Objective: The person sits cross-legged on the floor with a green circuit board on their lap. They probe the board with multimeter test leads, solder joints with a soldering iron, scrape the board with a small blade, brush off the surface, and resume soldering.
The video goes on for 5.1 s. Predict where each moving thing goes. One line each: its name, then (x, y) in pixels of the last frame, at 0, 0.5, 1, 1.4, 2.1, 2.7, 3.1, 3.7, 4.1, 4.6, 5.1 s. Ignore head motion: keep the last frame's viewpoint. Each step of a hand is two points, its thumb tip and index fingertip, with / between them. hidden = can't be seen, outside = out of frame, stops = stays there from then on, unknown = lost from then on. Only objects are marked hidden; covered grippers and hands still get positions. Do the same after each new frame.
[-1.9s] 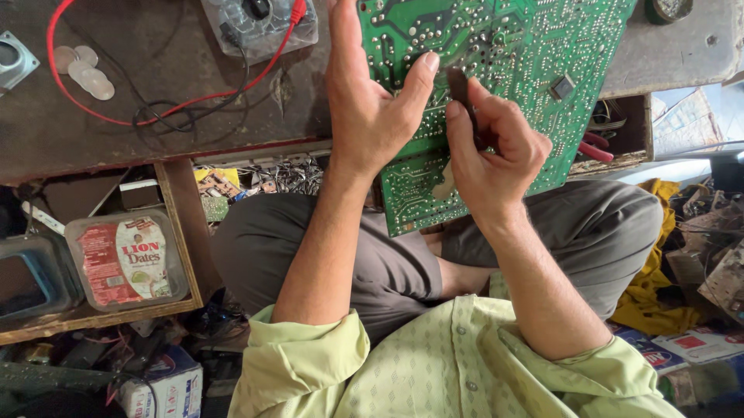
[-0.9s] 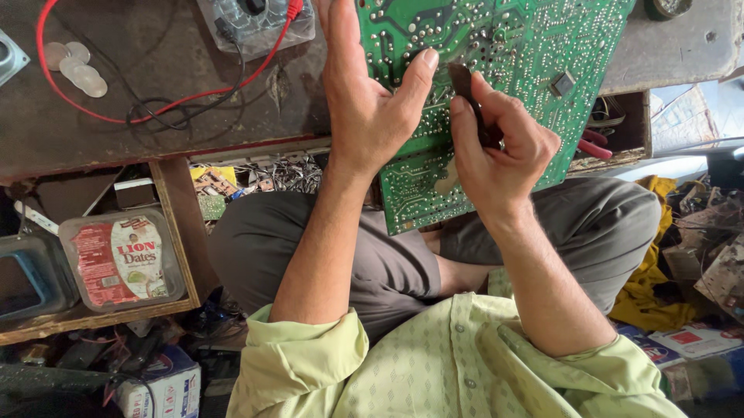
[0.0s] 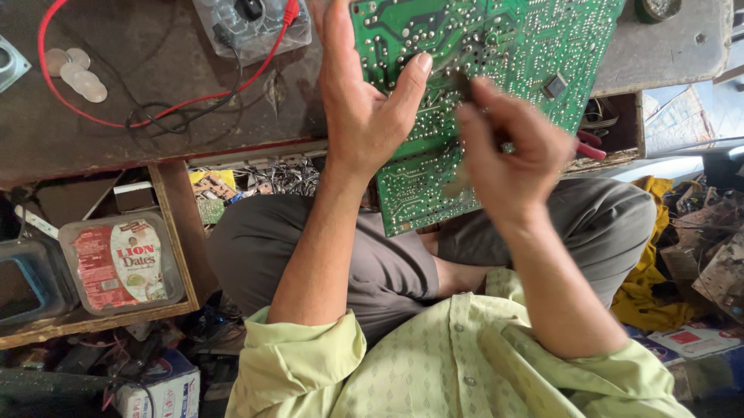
small metal scraping blade: (471, 100) (599, 69) (599, 69) (599, 69) (599, 69) (599, 69) (599, 69) (608, 78) (649, 88) (504, 123) (494, 123)
yellow toothbrush: hidden hidden hidden (509, 85) (432, 142) (515, 106) (592, 67) (715, 4) stops
left hand: (421, 56)/outside (413, 59)/outside (415, 57)/outside (396, 58)/outside (359, 71)/outside (344, 86)/outside (332, 85)/outside (345, 78)/outside (378, 60)/outside (393, 49)/outside (402, 51)/outside
right hand: (479, 106)/(491, 87) outside outside (519, 135)/(522, 118) (480, 136)/(479, 147) (557, 136)/(553, 159) (708, 1)/outside (596, 103)/(625, 78) (617, 127)/(636, 91) (492, 119)/(505, 117) (482, 124)/(489, 120)

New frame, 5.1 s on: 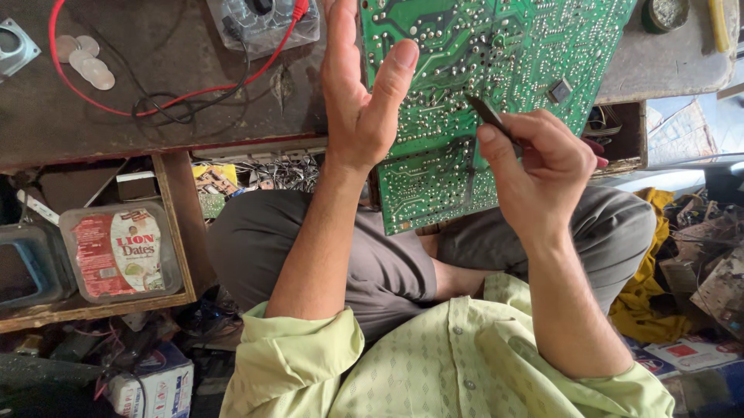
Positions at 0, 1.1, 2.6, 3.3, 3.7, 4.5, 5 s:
small metal scraping blade: (498, 124) (538, 122) (513, 98) (502, 128) (503, 116) (518, 111) (517, 115)
right hand: (485, 128)/(493, 123) (519, 101)/(526, 97) (513, 98)/(504, 88) (484, 116)/(494, 110) (502, 110)/(503, 110) (498, 100)/(505, 96) (488, 105)/(497, 98)

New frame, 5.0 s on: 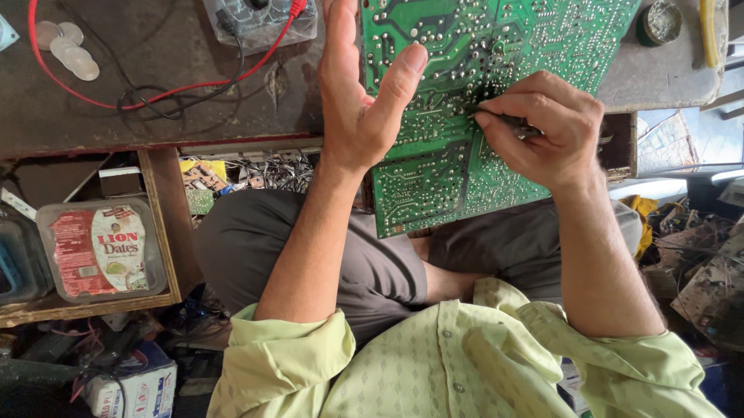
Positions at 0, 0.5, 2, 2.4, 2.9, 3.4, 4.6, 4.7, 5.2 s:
green circuit board: (488, 104) (487, 107) (475, 110) (477, 111) (485, 107) (488, 106) (470, 116) (465, 116) (474, 114)
small metal scraping blade: (511, 122) (512, 118) (620, 48) stops
yellow-handled soldering iron: hidden hidden hidden hidden hidden hidden (729, 129) (698, 116) (735, 120)
left hand: (419, 52)/outside (419, 52)/outside (392, 55)/outside (391, 48)/outside (399, 58)/outside (403, 63)/(374, 8) (388, 55)/outside (387, 57)/outside (395, 62)/outside
right hand: (483, 111)/(493, 104) (481, 106)/(490, 102) outside/(735, 74) (460, 230)/(463, 210) (437, 151)/(435, 142) (432, 142)/(419, 136) (716, 168)/(729, 149) (707, 148)/(723, 113) (707, 160)/(711, 132)

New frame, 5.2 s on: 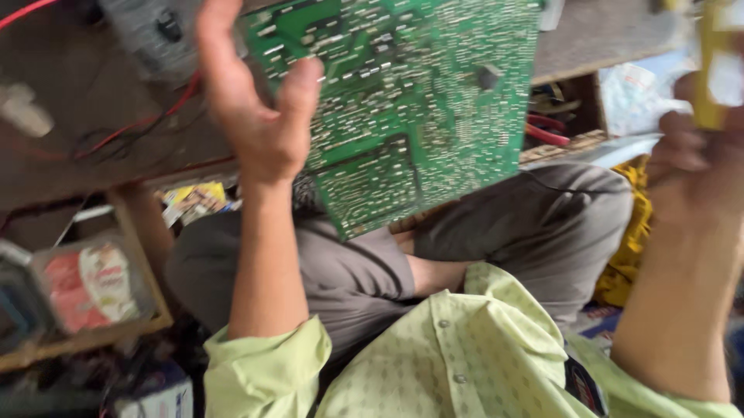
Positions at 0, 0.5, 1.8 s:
green circuit board: (407, 102) (414, 97) (424, 95)
yellow-handled soldering iron: (709, 58) (614, 139) (493, 162)
left hand: (313, 65)/(248, 4) (347, 66)/(277, 3) (360, 72)/(281, 4)
right hand: (685, 106)/(686, 74) (615, 200)/(639, 171) (532, 185)/(518, 167)

